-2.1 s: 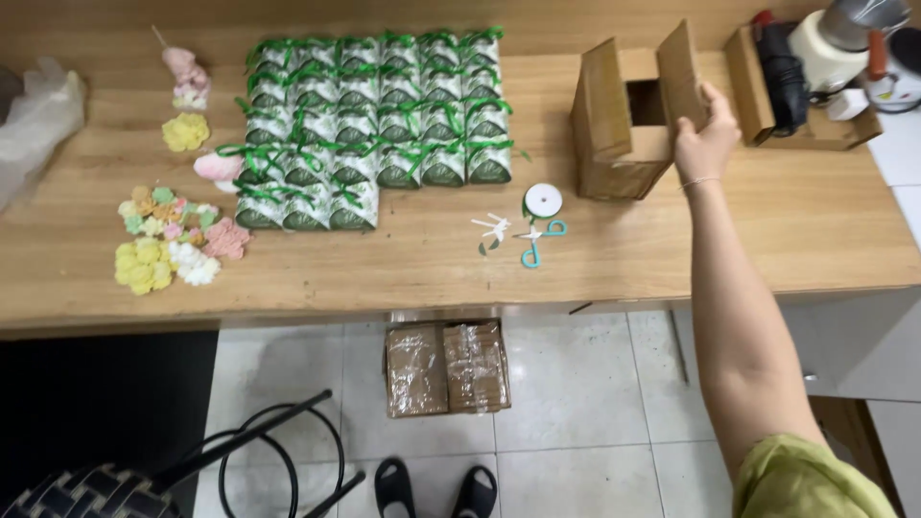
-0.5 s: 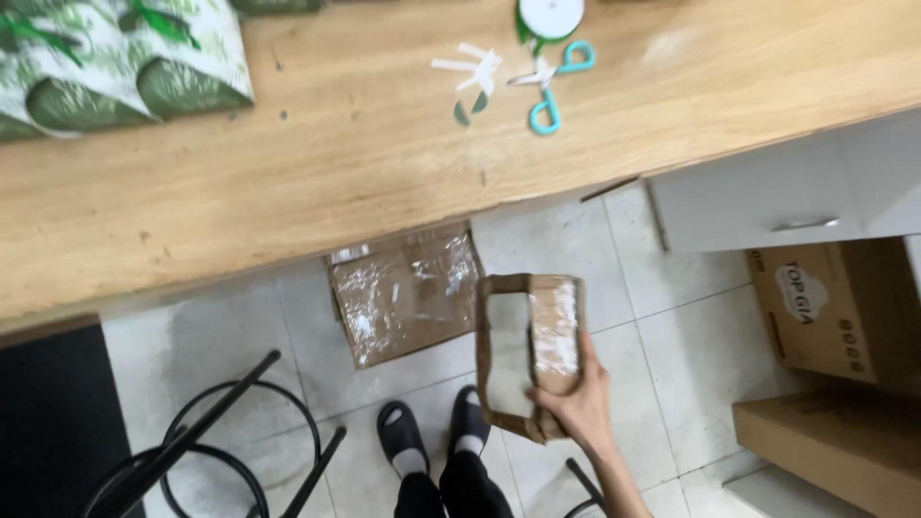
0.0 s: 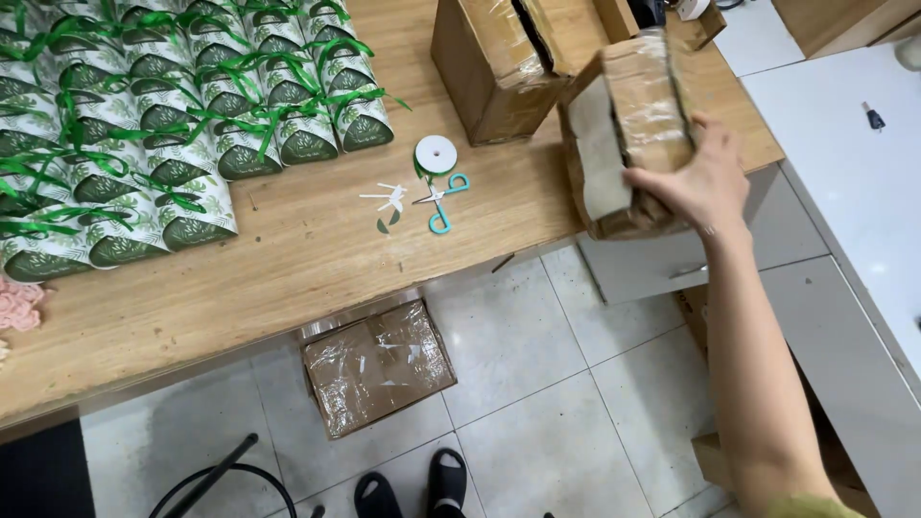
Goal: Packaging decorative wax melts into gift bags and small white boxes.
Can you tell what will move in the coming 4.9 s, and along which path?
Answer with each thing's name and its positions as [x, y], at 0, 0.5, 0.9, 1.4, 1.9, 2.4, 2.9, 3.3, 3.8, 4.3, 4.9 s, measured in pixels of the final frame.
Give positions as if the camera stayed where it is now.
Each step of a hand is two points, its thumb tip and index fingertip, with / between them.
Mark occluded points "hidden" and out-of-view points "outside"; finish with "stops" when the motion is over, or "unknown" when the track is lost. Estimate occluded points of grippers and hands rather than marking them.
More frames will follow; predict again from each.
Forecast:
small worn taped cardboard box: [630, 137] [550, 169] stops
large taped cardboard carton: [378, 367] [378, 367] [378, 367] [331, 368] [367, 391] [386, 403] [386, 408] [392, 403] [393, 408] [391, 414] [381, 365]
right hand: [630, 175]/[700, 115] [625, 228]/[636, 217] [415, 467]/[417, 447] [393, 419]/[404, 427] [428, 397]/[438, 378] [343, 478]/[340, 467] [403, 447]/[369, 438] [357, 472]/[343, 470] [394, 452]/[373, 449] [582, 415]/[557, 399] [408, 406]/[418, 414]

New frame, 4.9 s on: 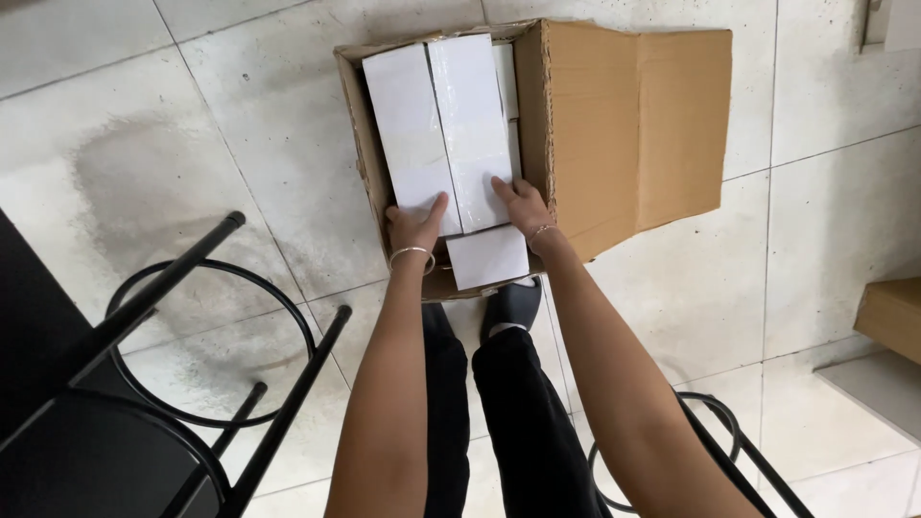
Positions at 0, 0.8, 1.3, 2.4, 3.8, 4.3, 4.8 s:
large white taped box: [439, 137] [516, 237] [651, 501] hidden hidden hidden hidden
small white box: [488, 258] [488, 258] [488, 258] [488, 258] [427, 242] [429, 319] [450, 515]
left hand: [450, 200]/[397, 210] [456, 352]/[406, 291] [412, 480]/[420, 371] [413, 334]/[365, 292] unknown
right hand: [493, 181]/[501, 187] [616, 280]/[594, 243] outside unknown

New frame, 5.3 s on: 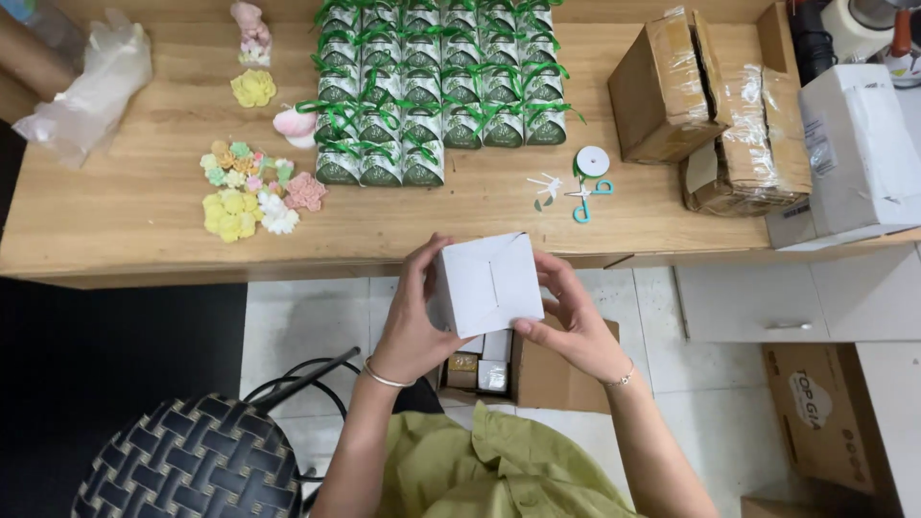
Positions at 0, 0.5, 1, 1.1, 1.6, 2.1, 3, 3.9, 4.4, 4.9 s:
small white box: [491, 285] [389, 201] [383, 232] [390, 240] [427, 247] [418, 232] [428, 230] [426, 225] [436, 224] [436, 224]
bubble wrap pouch: hidden hidden hidden hidden hidden hidden [431, 239] [425, 231] [439, 159] [412, 195]
left hand: [485, 327]/[440, 238] [341, 195]/[397, 221] [375, 237]/[412, 273] [387, 242]/[414, 274] [391, 248]/[424, 276] [425, 263]/[405, 218] [402, 242]/[409, 223] [404, 239]/[405, 217] [407, 172]/[389, 153] [386, 196]/[382, 186]
right hand: [516, 323]/[525, 253] [418, 251]/[461, 190] [390, 267]/[411, 197] [402, 277]/[419, 204] [467, 206]/[474, 190] [431, 194]/[448, 154] [468, 227]/[457, 194] [442, 232]/[444, 226] [464, 175]/[470, 172] [456, 159]/[453, 153]

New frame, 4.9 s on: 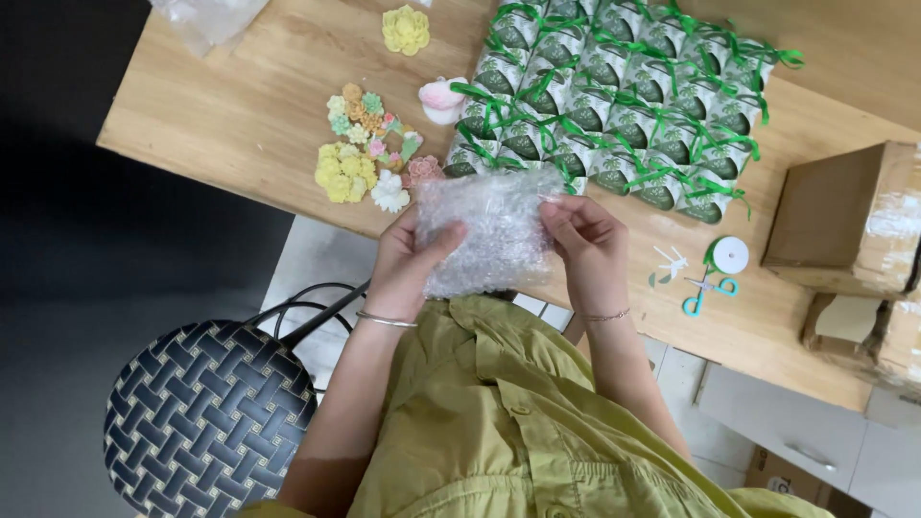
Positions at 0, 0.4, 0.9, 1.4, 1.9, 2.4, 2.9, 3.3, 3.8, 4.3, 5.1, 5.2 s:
bubble wrap pouch: [486, 233] [435, 239] [363, 183] [293, 190] [277, 140] [257, 148] [225, 182] [235, 176] [242, 135] [247, 148] [287, 157] [282, 156]
orange, green and cream floral wax melt: [355, 114] [355, 114] [355, 114] [355, 114] [355, 114] [355, 114] [355, 114] [337, 116] [343, 118] [283, 99] [240, 144] [244, 146]
left hand: [458, 228]/[458, 210] [382, 229]/[396, 210] [280, 159]/[271, 166] [213, 111]/[226, 121] [219, 147]/[222, 144] [190, 163]/[175, 171] [143, 169]/[145, 159] [170, 139]/[157, 118] [204, 89]/[185, 54] [211, 137]/[235, 77] [179, 139]/[145, 106] [192, 160]/[177, 159]
right hand: [551, 212]/[549, 202] [483, 225]/[494, 190] [441, 189]/[451, 173] [357, 197]/[340, 181] [273, 177]/[284, 179] [350, 154]/[348, 159] [384, 140]/[397, 126] [354, 163]/[376, 100] [358, 165]/[376, 110] [305, 152]/[332, 85] [244, 183]/[285, 126] [245, 187]/[283, 131]

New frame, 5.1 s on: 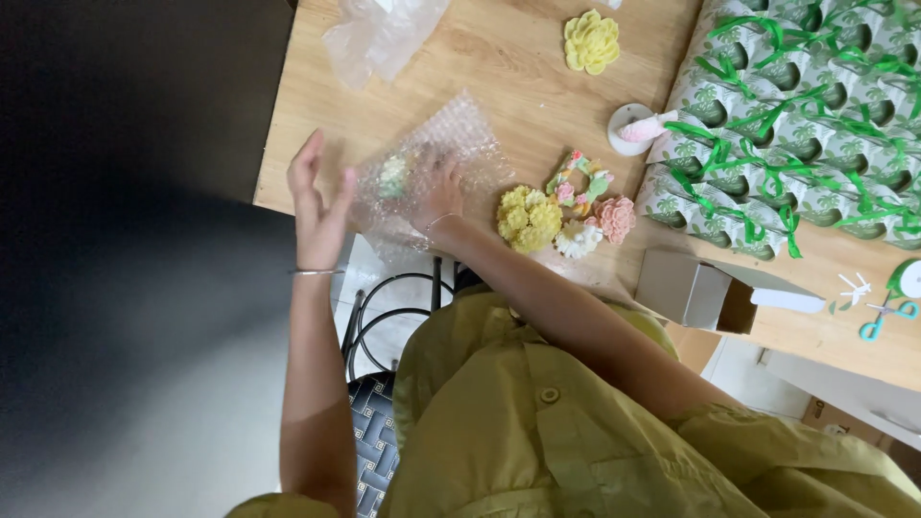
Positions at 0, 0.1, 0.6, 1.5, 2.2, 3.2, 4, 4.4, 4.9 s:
bubble wrap pouch: [429, 176] [426, 175] [420, 176] [428, 167] [476, 165] [499, 177] [513, 175] [517, 176] [528, 176]
orange, green and cream floral wax melt: [407, 176] [408, 175] [401, 187] [411, 170] [463, 161] [467, 173] [486, 178] [508, 168] [542, 169]
left hand: [358, 179]/[321, 144] [344, 189]/[319, 185] [388, 196]/[376, 196] [368, 157]/[396, 145] [429, 150]/[445, 148] [452, 157]/[480, 161] [456, 155]/[485, 159] [488, 154]/[502, 154] [497, 150]/[510, 151]
right hand: [386, 206]/[425, 141] [385, 210]/[420, 145] [433, 183]/[434, 178] [443, 165]/[442, 140] [484, 182]/[484, 144] [483, 194]/[482, 162] [482, 193]/[486, 167] [498, 185]/[504, 165] [507, 184]/[516, 161]

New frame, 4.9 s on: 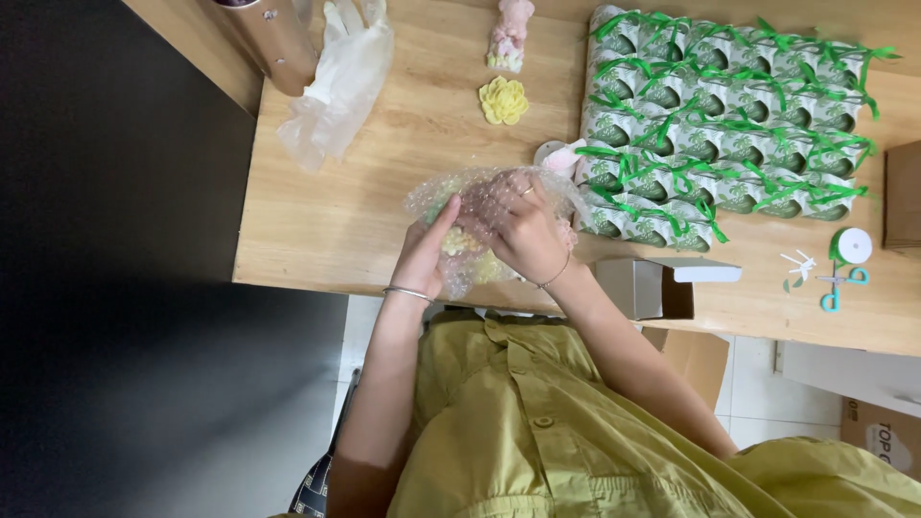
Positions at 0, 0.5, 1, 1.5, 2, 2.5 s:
bubble wrap pouch: [486, 219] [465, 208] [470, 221] [466, 227] [454, 214] [455, 223]
orange, green and cream floral wax melt: [460, 216] [440, 196] [454, 204] [451, 205] [460, 200] [455, 206]
left hand: [454, 200]/[469, 199] [429, 186]/[442, 180] [447, 192]/[457, 184] [429, 194]/[452, 187] [436, 191]/[457, 183] [433, 183]/[468, 185]
right hand: [467, 228]/[471, 208] [570, 171]/[561, 165] [477, 205]/[445, 141] [500, 213]/[473, 187] [481, 224]/[477, 192] [513, 254]/[527, 208]

